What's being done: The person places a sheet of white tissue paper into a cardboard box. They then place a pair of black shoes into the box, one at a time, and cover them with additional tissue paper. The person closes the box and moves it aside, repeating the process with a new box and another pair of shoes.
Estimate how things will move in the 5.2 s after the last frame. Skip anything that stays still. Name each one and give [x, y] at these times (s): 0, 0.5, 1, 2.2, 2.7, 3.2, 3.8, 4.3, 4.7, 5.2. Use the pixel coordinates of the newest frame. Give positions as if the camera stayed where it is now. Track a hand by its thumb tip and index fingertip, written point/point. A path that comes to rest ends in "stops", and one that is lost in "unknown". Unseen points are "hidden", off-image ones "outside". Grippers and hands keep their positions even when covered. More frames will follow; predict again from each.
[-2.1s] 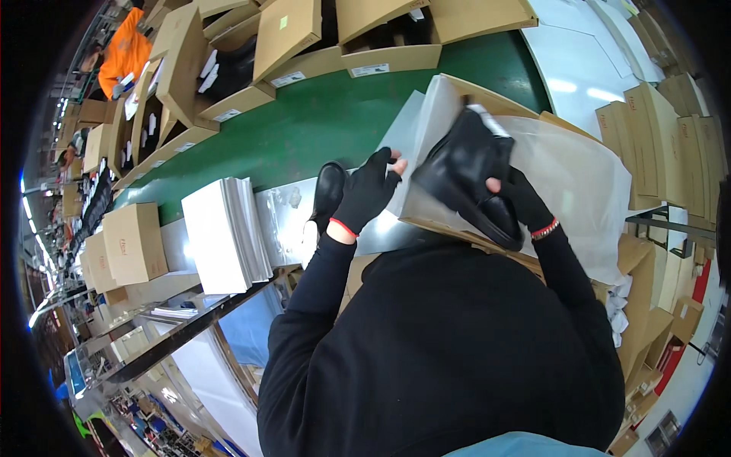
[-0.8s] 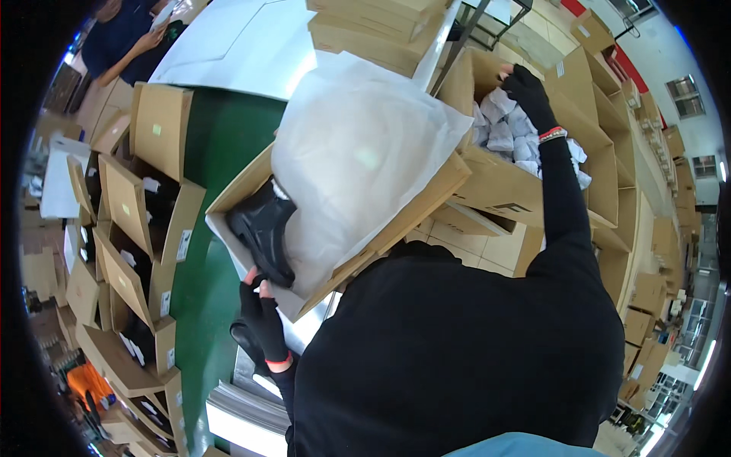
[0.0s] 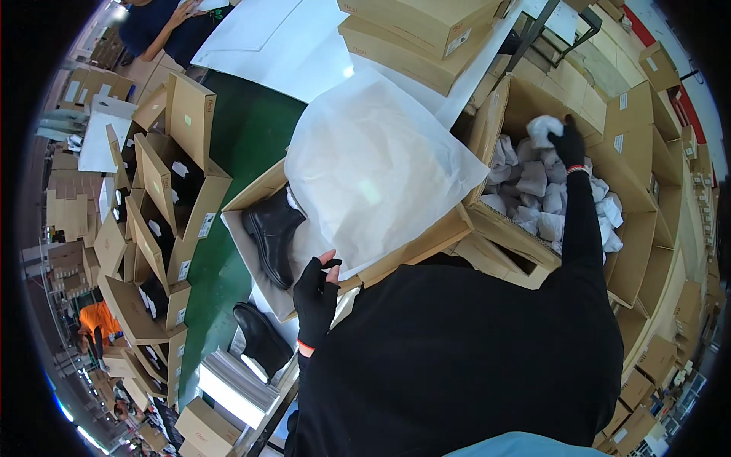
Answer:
crumpled white paper wad: [544, 129] [340, 227] [305, 277] [312, 283] [305, 289] hidden hidden hidden hidden hidden
white cardboard divider sheet: [231, 398] [231, 398] [231, 398] [231, 398] [231, 398] [231, 398] [231, 398] [240, 387] [165, 364] [289, 242]
left hand: [335, 270]/[331, 253] [327, 253]/[292, 213] [296, 308]/[261, 271] [296, 289]/[290, 275] [257, 297]/[244, 291] [326, 277]/[324, 261] [203, 372]/[202, 376] [235, 395]/[234, 407] [175, 387]/[171, 379] [267, 250]/[251, 237]
right hand: [549, 133]/[562, 119] [338, 268]/[323, 224] [290, 305]/[277, 272] [295, 236]/[268, 232] [350, 264]/[325, 241] [248, 320]/[212, 311] [336, 243]/[308, 215] [302, 266]/[277, 239] [319, 257]/[303, 223] [388, 240]/[387, 202]

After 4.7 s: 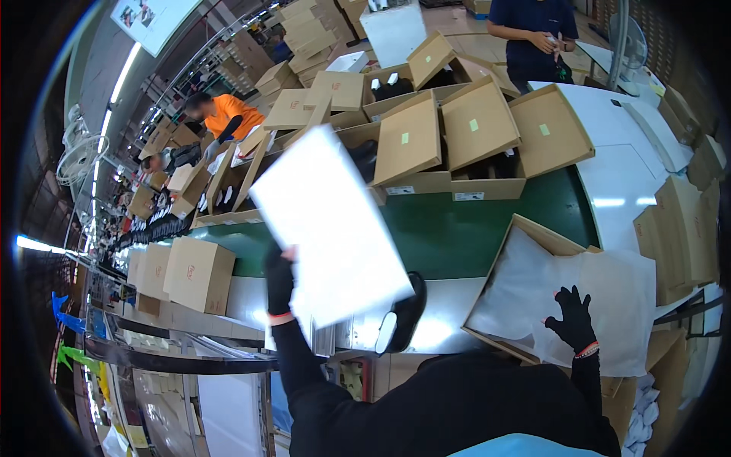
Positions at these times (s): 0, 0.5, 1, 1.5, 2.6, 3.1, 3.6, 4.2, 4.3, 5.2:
black leather ankle boot: [403, 316] [403, 316] [403, 316] [503, 295] [563, 316] [563, 316] [563, 316] hidden hidden hidden
white tissue paper sheet: [565, 303] [565, 303] [565, 303] [565, 303] [565, 303] [565, 303] [585, 330] [541, 294] [528, 295] [530, 292]
white cardboard divider sheet: [329, 226] [534, 292] [546, 284] [546, 284] [546, 284] [546, 284] [546, 284] [546, 284] [546, 284] hidden
crumpled white paper wad: hidden hidden hidden hidden [671, 360] [604, 338] [573, 269] hidden hidden hidden
left hand: [297, 249]/[301, 238] [515, 279]/[510, 256] [446, 307]/[443, 266] [484, 305]/[494, 260] [583, 309]/[583, 295] [601, 345]/[615, 313] [568, 273]/[582, 259] [517, 289]/[517, 255] [495, 301]/[495, 258] [479, 334]/[482, 327]
right hand: [544, 324]/[558, 294] [583, 357]/[602, 337] [576, 348]/[600, 322] [565, 366]/[592, 332] [671, 367]/[679, 359] [617, 345]/[635, 321] [609, 359]/[630, 342] [532, 323]/[536, 292] [538, 325]/[543, 298] [588, 382]/[600, 381]

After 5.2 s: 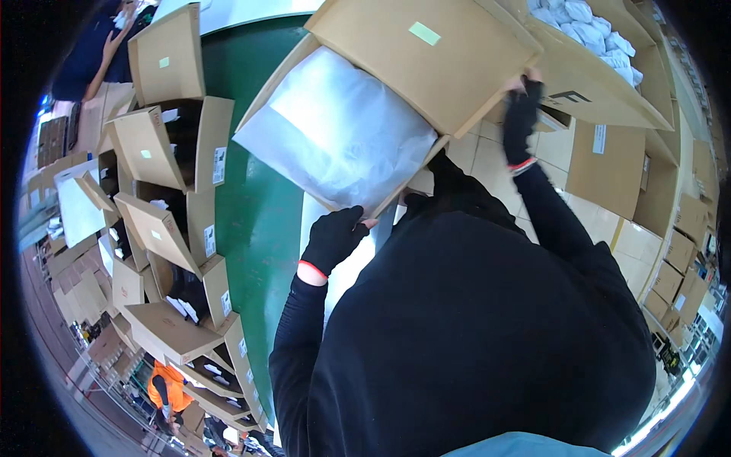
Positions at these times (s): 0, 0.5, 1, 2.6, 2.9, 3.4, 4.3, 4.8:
brown cardboard shoebox: [185, 144] [185, 144] [185, 144] [185, 144] [191, 126] [308, 151] stops
black leather ankle boot: hidden hidden hidden hidden [200, 134] [282, 173] [287, 328] [310, 319]
black leather ankle boot: hidden hidden hidden [185, 103] [185, 103] [329, 117] [284, 289] [307, 301]
left hand: [367, 220]/[362, 209] [251, 197]/[254, 180] [272, 165]/[262, 164] [265, 137]/[233, 141] [227, 138]/[224, 140] [322, 177]/[291, 174] [317, 346]/[289, 360] [397, 438]/[399, 427]
right hand: [497, 92]/[506, 72] [485, 55]/[460, 53] [417, 187]/[426, 162] unknown

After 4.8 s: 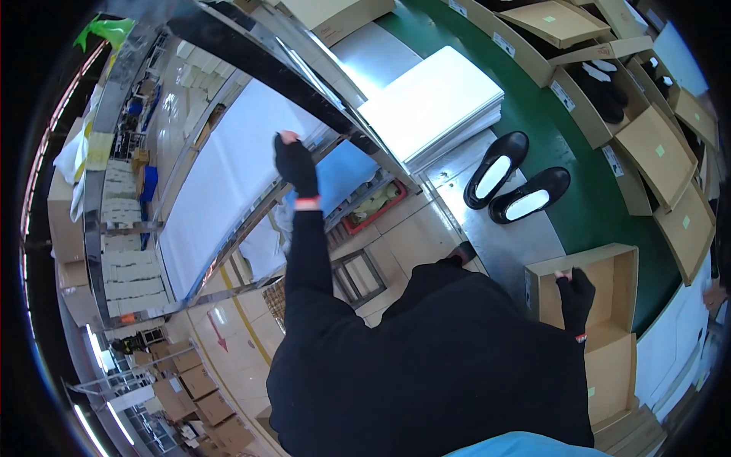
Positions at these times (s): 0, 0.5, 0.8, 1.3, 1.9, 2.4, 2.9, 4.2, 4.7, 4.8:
white tissue paper sheet: [228, 183] [222, 191] [267, 170] [614, 245] [624, 319] [618, 332] [641, 357] [645, 310] [612, 349] [608, 353]
left hand: [292, 131]/[301, 138] [237, 144]/[227, 140] [331, 143]/[352, 140] [613, 274]/[632, 246] [558, 212]/[582, 201] [580, 210]/[596, 208] [617, 162]/[632, 169] [655, 161]/[662, 148] [558, 198]/[567, 194] [563, 218]/[572, 203]
right hand: [556, 275]/[563, 280] [530, 300]/[539, 277] [560, 277]/[553, 262] [634, 343]/[638, 331] [597, 430]/[603, 425] [578, 445]/[586, 440] unknown

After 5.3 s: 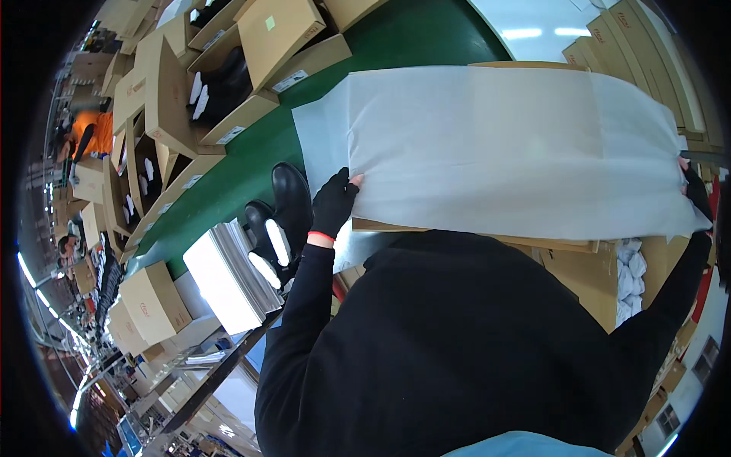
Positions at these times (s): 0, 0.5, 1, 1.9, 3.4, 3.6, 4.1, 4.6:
black leather ankle boot: [264, 240] [264, 240] [264, 240] [264, 240] [250, 274] [359, 216] [470, 138] [430, 127]
white tissue paper sheet: [497, 151] [485, 153] [484, 154] [503, 153] [539, 173] stops
left hand: [360, 177]/[346, 168] [366, 195]/[348, 172] [391, 186]/[380, 157] [399, 196]/[386, 165] [190, 281]/[204, 266] [287, 195]/[302, 186] [403, 186]/[396, 161] [402, 210]/[394, 183]
right hand: [681, 195]/[679, 167] [574, 189]/[586, 138] [391, 87]/[410, 89] [449, 148]/[445, 95] [373, 190]/[357, 138] [360, 217]/[347, 188] [480, 127]/[473, 125] [443, 120]/[430, 121]

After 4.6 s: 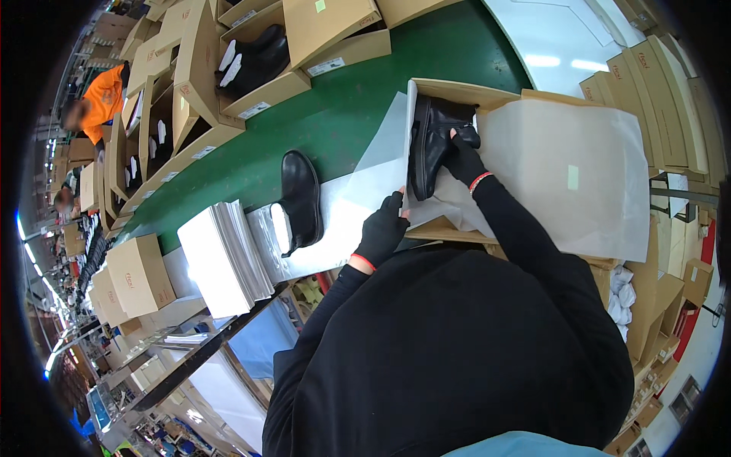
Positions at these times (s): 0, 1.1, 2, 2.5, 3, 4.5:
black leather ankle boot: [439, 137] [432, 142] [422, 151] stops
white tissue paper sheet: [537, 177] [537, 177] [537, 177] [537, 177] [537, 177] [508, 200]
crumpled white paper wad: hidden hidden hidden [619, 287] [555, 249] [402, 235]
left hand: [407, 214]/[402, 187] [431, 183]/[441, 156] [460, 257]/[461, 241] [526, 262]/[530, 253] [563, 288]/[572, 224] [375, 214]/[368, 198]
right hand: [454, 132]/[441, 132] [467, 193]/[470, 158] [638, 228]/[648, 211] [625, 295]/[631, 289] [562, 281]/[568, 253] [484, 210]/[483, 173]

